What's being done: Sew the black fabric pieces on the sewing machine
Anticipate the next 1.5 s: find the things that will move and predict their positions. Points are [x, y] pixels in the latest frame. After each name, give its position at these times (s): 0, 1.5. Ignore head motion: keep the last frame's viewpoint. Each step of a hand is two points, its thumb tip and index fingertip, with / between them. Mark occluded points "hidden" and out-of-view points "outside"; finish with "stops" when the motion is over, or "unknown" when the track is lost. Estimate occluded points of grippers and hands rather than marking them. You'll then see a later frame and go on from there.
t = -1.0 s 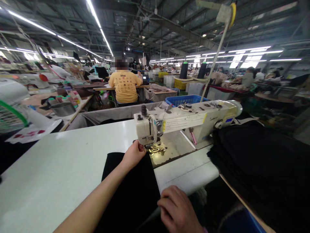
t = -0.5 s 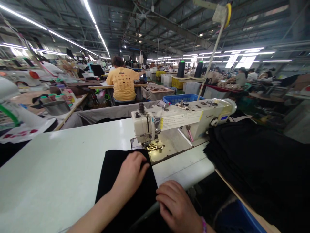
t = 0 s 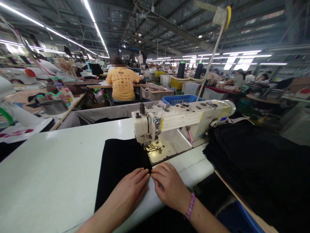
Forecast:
black fabric piece: [121, 166] [114, 174]
left hand: [146, 184]/[151, 176] [132, 140]/[129, 138]
right hand: [156, 181]/[149, 179] [137, 177]/[135, 168]

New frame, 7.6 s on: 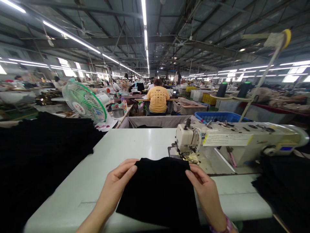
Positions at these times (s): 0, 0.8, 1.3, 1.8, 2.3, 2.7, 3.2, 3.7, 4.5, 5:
black fabric piece: [159, 193] [165, 186] [167, 181] [163, 178] [154, 179] [169, 192] [173, 187] [169, 178] [164, 149] [158, 143]
left hand: [136, 166]/[140, 164] [141, 161]/[139, 161] [141, 159]/[135, 161] unknown
right hand: [186, 171]/[185, 169] [196, 168]/[195, 164] [196, 168]/[195, 165] [193, 165]/[194, 165] [190, 212]/[192, 206] [208, 219]/[199, 214] [208, 213]/[199, 208] [206, 211]/[198, 206] [187, 169]/[184, 166] [189, 180]/[183, 168]

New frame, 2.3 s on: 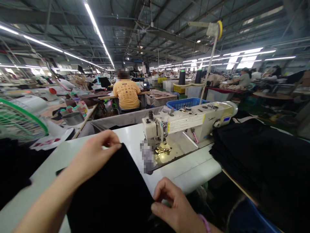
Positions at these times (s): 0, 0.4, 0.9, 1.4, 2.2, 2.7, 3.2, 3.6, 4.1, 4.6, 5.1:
black fabric piece: [112, 194] [141, 194] [145, 187] [140, 180] [132, 150] [126, 146] [124, 185] [124, 184] [118, 186] [119, 183] [115, 170]
left hand: [129, 152]/[126, 151] [154, 154]/[150, 155] [151, 151]/[151, 149] [163, 205]/[171, 195] [154, 166]/[157, 160] [143, 151]/[145, 146] [135, 148]/[135, 147] [134, 148]/[132, 149] [122, 145]/[122, 147] [112, 145]/[113, 145] [102, 144]/[104, 142]
right hand: [156, 210]/[158, 203] [178, 203]/[170, 203] [178, 197]/[170, 197] [176, 196]/[168, 195] [159, 162]/[156, 160] [162, 172]/[155, 163] [154, 174]/[147, 172] [153, 172]/[149, 172] [145, 164]/[147, 169] [148, 167]/[146, 169] [133, 183]/[129, 190]

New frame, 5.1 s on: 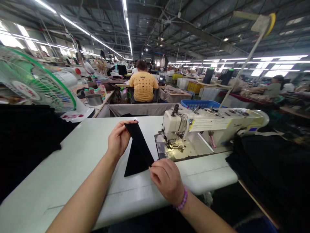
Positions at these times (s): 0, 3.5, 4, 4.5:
black fabric piece: hidden [154, 158] [139, 166] [144, 180]
left hand: [127, 125]/[129, 123] [124, 134]/[115, 129] unknown
right hand: [153, 168]/[151, 174] [168, 128]/[169, 128] [178, 166]/[176, 160] [170, 176]/[173, 185]

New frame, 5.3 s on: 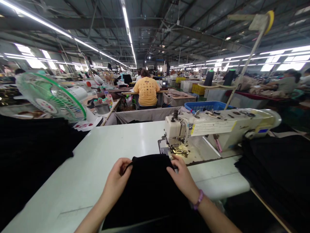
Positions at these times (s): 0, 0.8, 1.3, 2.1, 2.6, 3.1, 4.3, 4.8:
black fabric piece: [149, 191] [155, 192] [161, 189] [161, 181] [159, 179] [134, 175] [161, 181] [157, 168]
left hand: [131, 165]/[132, 163] [125, 175]/[127, 170] [126, 172]/[125, 169] [128, 166]/[126, 170] unknown
right hand: [169, 167]/[167, 166] [181, 166]/[180, 162] [189, 161]/[186, 156] [189, 159]/[188, 155] [185, 155]/[185, 155] [167, 203]/[166, 198] [196, 199]/[187, 196] [192, 193]/[184, 192]

